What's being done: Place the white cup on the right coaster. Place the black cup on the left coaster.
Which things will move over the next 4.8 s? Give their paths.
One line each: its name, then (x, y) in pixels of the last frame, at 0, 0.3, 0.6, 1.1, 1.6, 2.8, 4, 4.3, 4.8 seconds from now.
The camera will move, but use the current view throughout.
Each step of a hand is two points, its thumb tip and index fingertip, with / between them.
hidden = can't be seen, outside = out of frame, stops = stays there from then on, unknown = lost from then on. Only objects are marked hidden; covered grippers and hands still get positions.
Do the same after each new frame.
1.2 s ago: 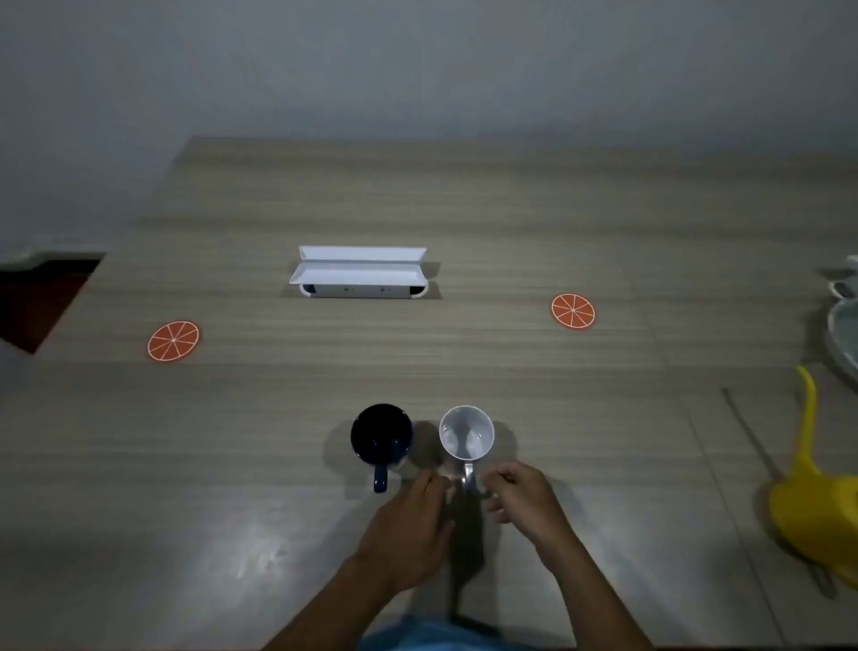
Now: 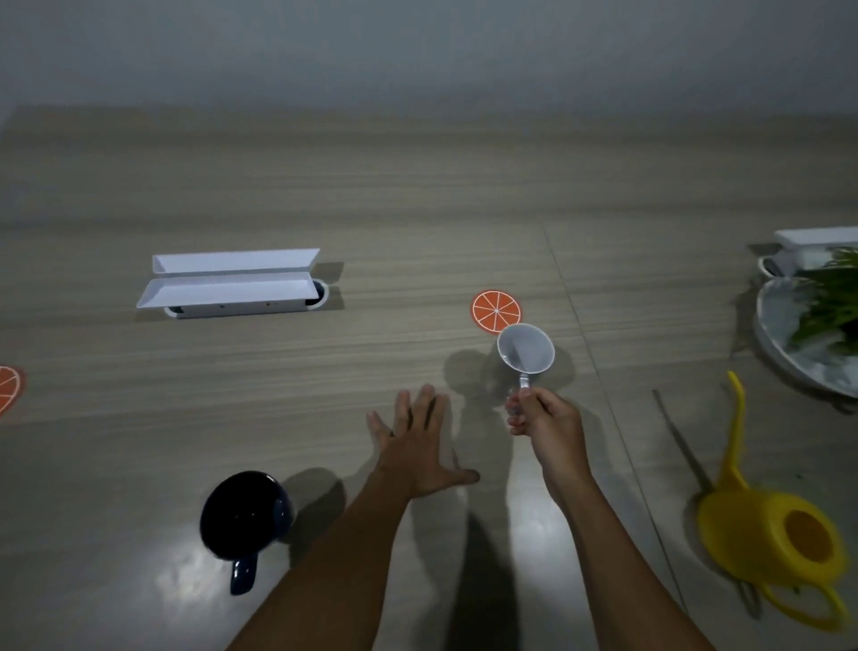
white cup: (523, 353) (519, 308) (516, 287) (509, 292) (508, 294) stops
black cup: (247, 518) (247, 518) (247, 518) (247, 518) (247, 518) (247, 518) outside outside outside
left hand: (479, 477)/(439, 392) (483, 461)/(439, 396) (481, 454)/(439, 396) (480, 451)/(439, 399) (477, 451)/(438, 399) (245, 618)/(229, 597) outside outside outside
right hand: (525, 396)/(509, 405) (525, 339)/(511, 344) (520, 317)/(506, 321) (513, 322)/(502, 323) (509, 321)/(501, 321) (350, 571)/(376, 505) (83, 612)/(123, 525) (28, 597)/(74, 505) (25, 594)/(75, 504)

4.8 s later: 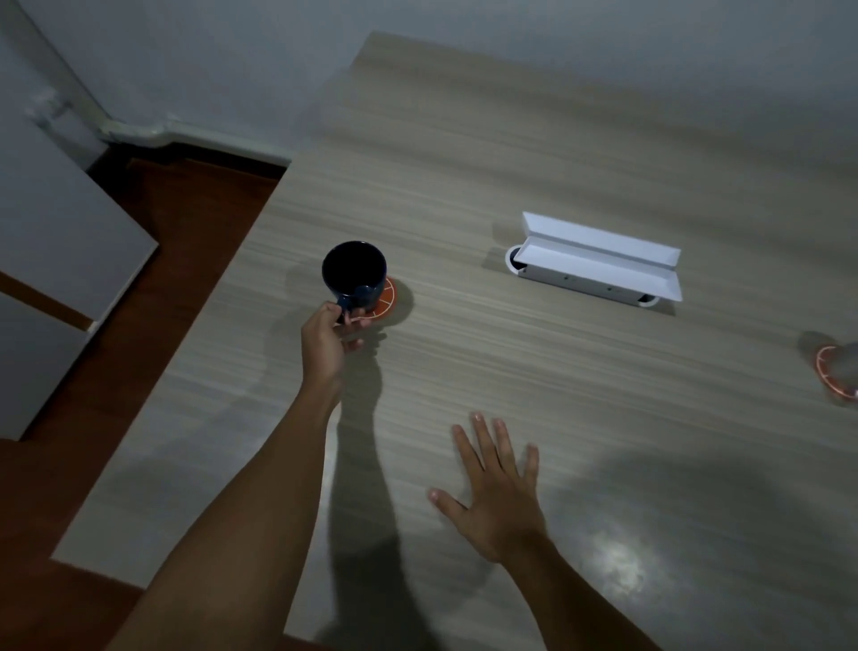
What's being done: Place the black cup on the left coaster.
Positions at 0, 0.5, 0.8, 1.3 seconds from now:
black cup: (355, 275) (361, 268) (362, 266) (364, 258)
left hand: (333, 313)/(350, 319) (340, 303)/(349, 312) (341, 299)/(350, 309) (342, 288)/(357, 295)

